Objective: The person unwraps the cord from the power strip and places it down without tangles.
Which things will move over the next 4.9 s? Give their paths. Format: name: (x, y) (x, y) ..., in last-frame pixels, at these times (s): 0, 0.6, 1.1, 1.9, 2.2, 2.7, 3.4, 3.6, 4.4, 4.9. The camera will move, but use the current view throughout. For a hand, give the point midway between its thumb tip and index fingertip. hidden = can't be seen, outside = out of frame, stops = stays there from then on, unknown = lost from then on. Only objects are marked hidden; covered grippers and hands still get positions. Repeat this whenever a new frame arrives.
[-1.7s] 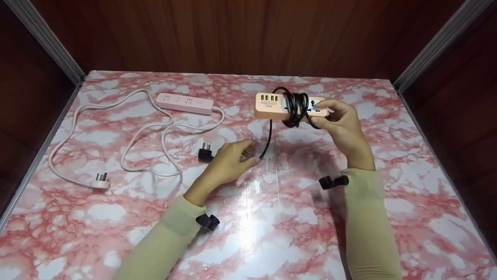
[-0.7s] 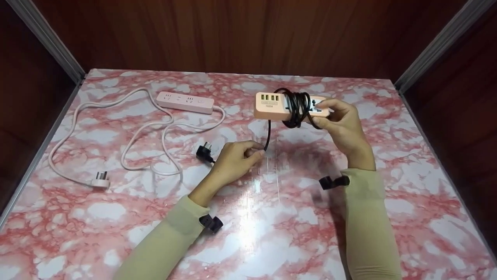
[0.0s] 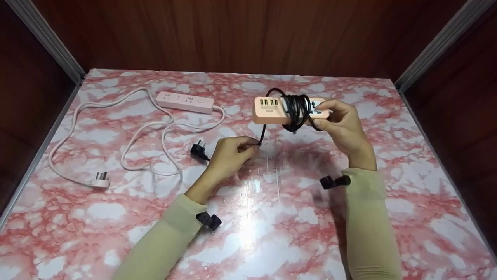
orange power strip with black cord: (290, 110) (289, 112) (290, 108) (297, 98) stops
left hand: (262, 144) (250, 123) (245, 116) (252, 128) (255, 137) (249, 152) (237, 159) (240, 161) (268, 154) (287, 144)
right hand: (318, 114) (317, 116) (317, 112) (322, 106) stops

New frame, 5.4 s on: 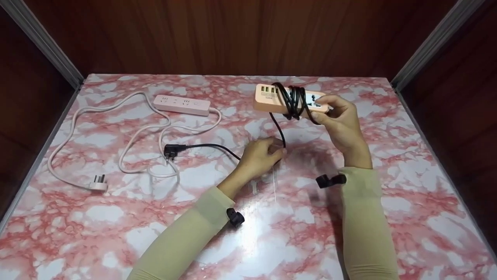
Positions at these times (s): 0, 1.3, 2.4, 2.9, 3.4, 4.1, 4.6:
orange power strip with black cord: (291, 100) (298, 97) stops
left hand: (288, 145) (269, 137) (260, 126) (254, 151) (253, 169) (246, 171) (252, 166)

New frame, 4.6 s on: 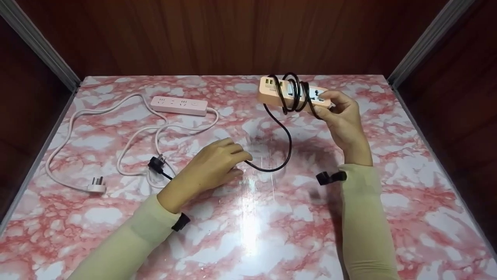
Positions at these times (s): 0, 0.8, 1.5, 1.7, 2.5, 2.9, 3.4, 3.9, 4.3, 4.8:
left hand: (250, 165) (284, 149) (296, 151) (293, 155) (274, 140) (270, 134) (250, 143) (238, 171) (224, 170) (230, 168)

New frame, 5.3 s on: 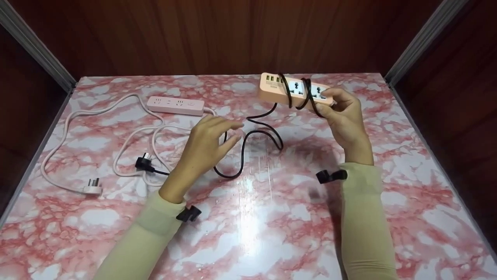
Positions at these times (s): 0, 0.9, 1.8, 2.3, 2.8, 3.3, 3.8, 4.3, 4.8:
orange power strip with black cord: (295, 91) (295, 91) (293, 91) (293, 94) (292, 98) (292, 102) (292, 98) (292, 94) (295, 91)
left hand: (245, 128) (258, 119) (260, 127) (258, 120) (251, 113) (243, 106) (245, 104) (245, 111) (239, 128)

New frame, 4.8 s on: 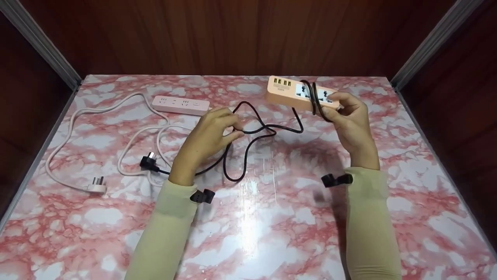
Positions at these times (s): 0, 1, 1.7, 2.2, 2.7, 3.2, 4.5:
orange power strip with black cord: (302, 94) (301, 95) (298, 96) (295, 97) (292, 98) (293, 98) (297, 104)
left hand: (245, 130) (240, 130) (251, 108) (264, 116) (269, 120) (265, 121) (260, 91)

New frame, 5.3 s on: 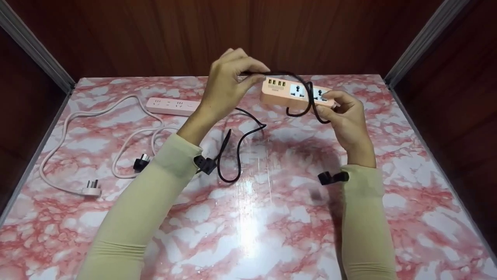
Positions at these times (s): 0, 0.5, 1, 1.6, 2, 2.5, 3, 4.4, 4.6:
left hand: (271, 72) (268, 115) (252, 136) (246, 149) (253, 139) (273, 127) (275, 129) (256, 96) (258, 86)

